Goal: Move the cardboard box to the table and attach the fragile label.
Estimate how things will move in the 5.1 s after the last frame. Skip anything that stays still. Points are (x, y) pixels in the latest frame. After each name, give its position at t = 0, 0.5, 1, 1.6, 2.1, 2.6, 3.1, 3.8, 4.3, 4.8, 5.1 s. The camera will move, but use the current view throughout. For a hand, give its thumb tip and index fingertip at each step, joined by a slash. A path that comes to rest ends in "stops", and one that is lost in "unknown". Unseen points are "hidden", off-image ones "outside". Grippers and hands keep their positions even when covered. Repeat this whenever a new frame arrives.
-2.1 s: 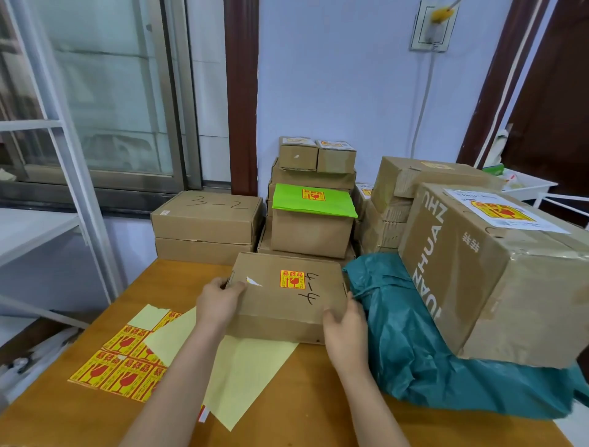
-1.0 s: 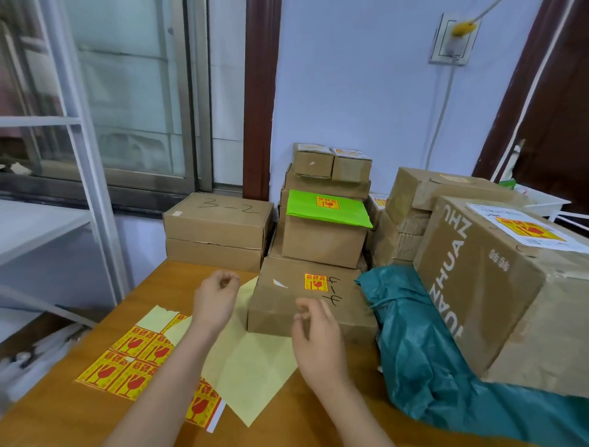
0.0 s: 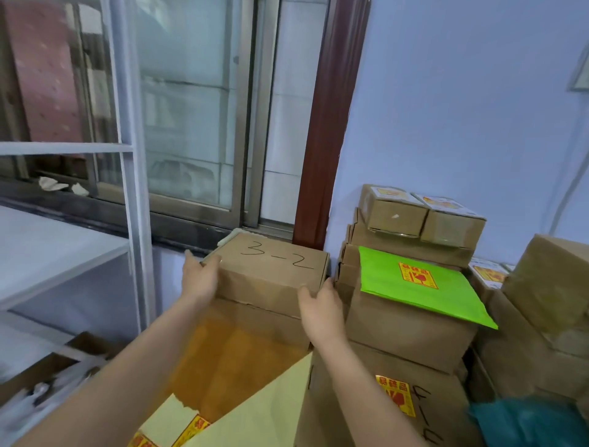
cardboard box marked 3-2: (267, 270) (256, 284) (230, 337) outside outside outside outside stops
left hand: (215, 253)/(188, 250) (181, 255)/(172, 266) (144, 315)/(146, 325) outside outside outside outside outside/(122, 444) outside/(137, 422) outside/(130, 437) outside/(126, 432)
right hand: (303, 285)/(327, 275) (307, 288)/(325, 277) (323, 336)/(333, 347) outside outside outside outside outside outside/(157, 416) (151, 444)/(149, 430) (157, 436)/(153, 410)

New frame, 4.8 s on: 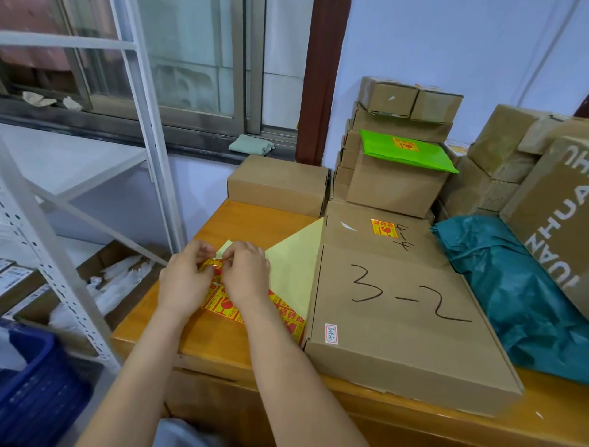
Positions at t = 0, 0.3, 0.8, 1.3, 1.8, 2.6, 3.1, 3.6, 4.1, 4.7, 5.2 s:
yellow and red fragile sticker: (213, 265) (214, 260) (207, 250) (227, 236) (398, 263) (439, 302) (441, 307) (441, 309) (448, 311) (462, 315) (463, 317)
left hand: (209, 265)/(215, 250) (210, 259)/(210, 251) (191, 245)/(191, 235) (203, 227)/(205, 222) (357, 248)/(359, 247) (398, 276)/(393, 271) (397, 281)/(392, 264) (385, 278)/(380, 261) (386, 275)/(382, 262) (377, 295)/(390, 261) (394, 276)/(365, 262)
right hand: (228, 257)/(223, 252) (233, 249)/(225, 238) (233, 249)/(231, 236) (248, 231)/(243, 220) (391, 243)/(388, 248) (421, 281)/(413, 281) (419, 286)/(412, 292) (418, 288)/(411, 289) (417, 277)/(421, 269) (411, 305)/(411, 261) (406, 281)/(413, 265)

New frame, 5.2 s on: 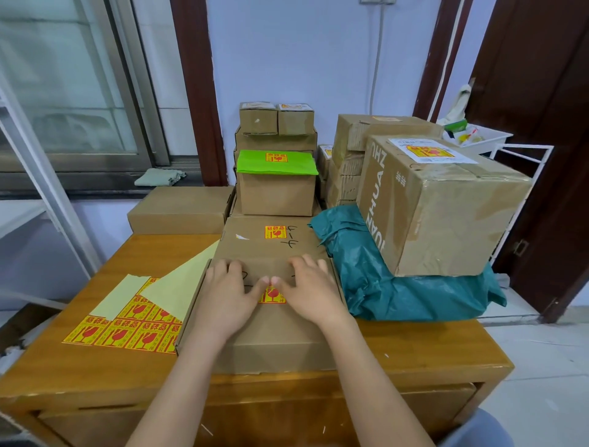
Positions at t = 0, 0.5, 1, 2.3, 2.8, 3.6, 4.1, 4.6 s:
cardboard box marked 3-2: (269, 316) (269, 316) (269, 316) (243, 241) (256, 231) (266, 225) stops
yellow and red fragile sticker: (272, 293) (272, 291) (261, 213) stops
left hand: (263, 273)/(245, 266) (260, 270)/(242, 263) (227, 277)/(240, 262) (174, 240)/(167, 225) (230, 238)/(209, 222) (247, 243)/(217, 215) (183, 242)/(177, 231) (122, 208)/(121, 203)
right hand: (273, 274)/(286, 259) (282, 273)/(287, 258) (309, 279)/(291, 259) (305, 239)/(304, 223) (286, 243)/(295, 227) (291, 231)/(293, 222) (201, 222)/(190, 220) (159, 239)/(170, 214)

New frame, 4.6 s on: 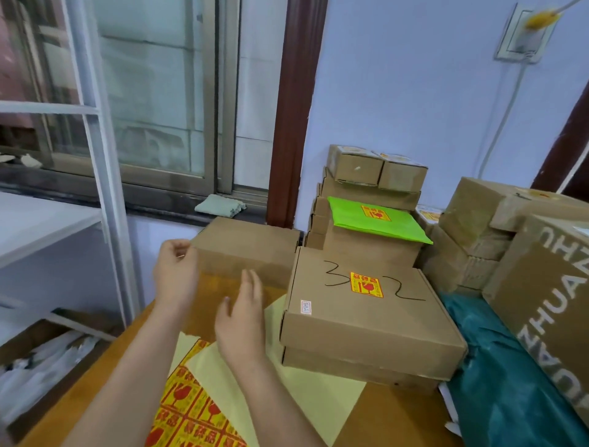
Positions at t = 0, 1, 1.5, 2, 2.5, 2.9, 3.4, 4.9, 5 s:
plain flat cardboard box: (247, 250) (225, 250) (208, 248) (213, 213) (297, 235) (402, 387) outside outside outside
left hand: (190, 245)/(190, 239) (177, 245)/(163, 248) (149, 244)/(138, 256) (148, 231)/(139, 248) (184, 241)/(174, 236) (235, 374)/(218, 322) outside (96, 396)/(124, 371) (99, 393)/(127, 374)
right hand: (225, 293)/(242, 262) (241, 284)/(273, 262) (227, 283)/(260, 252) (229, 248)/(258, 204) (414, 227)/(424, 208) (575, 416)/outside outside (149, 417)/(155, 375) (160, 389)/(166, 355)

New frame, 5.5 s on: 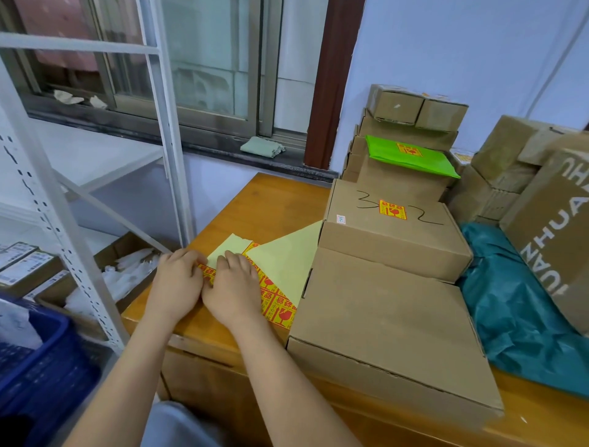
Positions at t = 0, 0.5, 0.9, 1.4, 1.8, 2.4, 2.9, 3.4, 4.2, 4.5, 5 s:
yellow and red fragile sticker: (206, 273) (209, 272) (203, 270) (199, 258) (229, 221) (392, 267) (392, 282) (394, 284) (394, 289) (395, 293) (396, 297)
left hand: (190, 266)/(205, 264) (197, 268)/(205, 266) (194, 257)/(198, 252) (187, 250)/(185, 229) (214, 220)/(212, 206) (377, 257)/(374, 243) (379, 269)/(377, 259) (382, 272)/(381, 263) (379, 270)/(384, 279) (379, 274)/(384, 287) (383, 279)/(383, 288)
right hand: (206, 272)/(220, 254) (214, 270)/(220, 255) (212, 272)/(214, 268) (209, 258)/(210, 263) (242, 223)/(241, 230) (413, 264)/(409, 275) (418, 278)/(410, 283) (417, 279)/(411, 284) (414, 281)/(404, 287) (414, 285)/(414, 296) (409, 291)/(418, 306)

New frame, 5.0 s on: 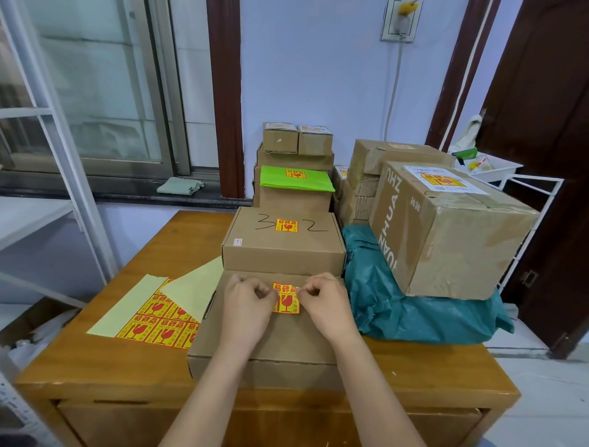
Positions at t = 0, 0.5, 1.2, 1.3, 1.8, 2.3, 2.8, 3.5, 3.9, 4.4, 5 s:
left hand: (273, 286)/(271, 294) (272, 287)/(270, 293) (274, 294)/(272, 298) (274, 295)/(272, 298) (275, 291)/(271, 297) (268, 286)/(255, 276) (282, 295)/(262, 276) (278, 290)/(263, 281) (280, 290)/(263, 288) (248, 289)/(258, 281) (214, 303)/(203, 294)
right hand: (297, 291)/(299, 302) (297, 293)/(299, 304) (297, 295)/(295, 305) (296, 296)/(295, 305) (294, 297)/(297, 304) (299, 294)/(298, 299) (284, 300)/(300, 286) (293, 288)/(298, 277) (295, 292)/(299, 280) (309, 294)/(300, 285) (346, 312)/(347, 314)

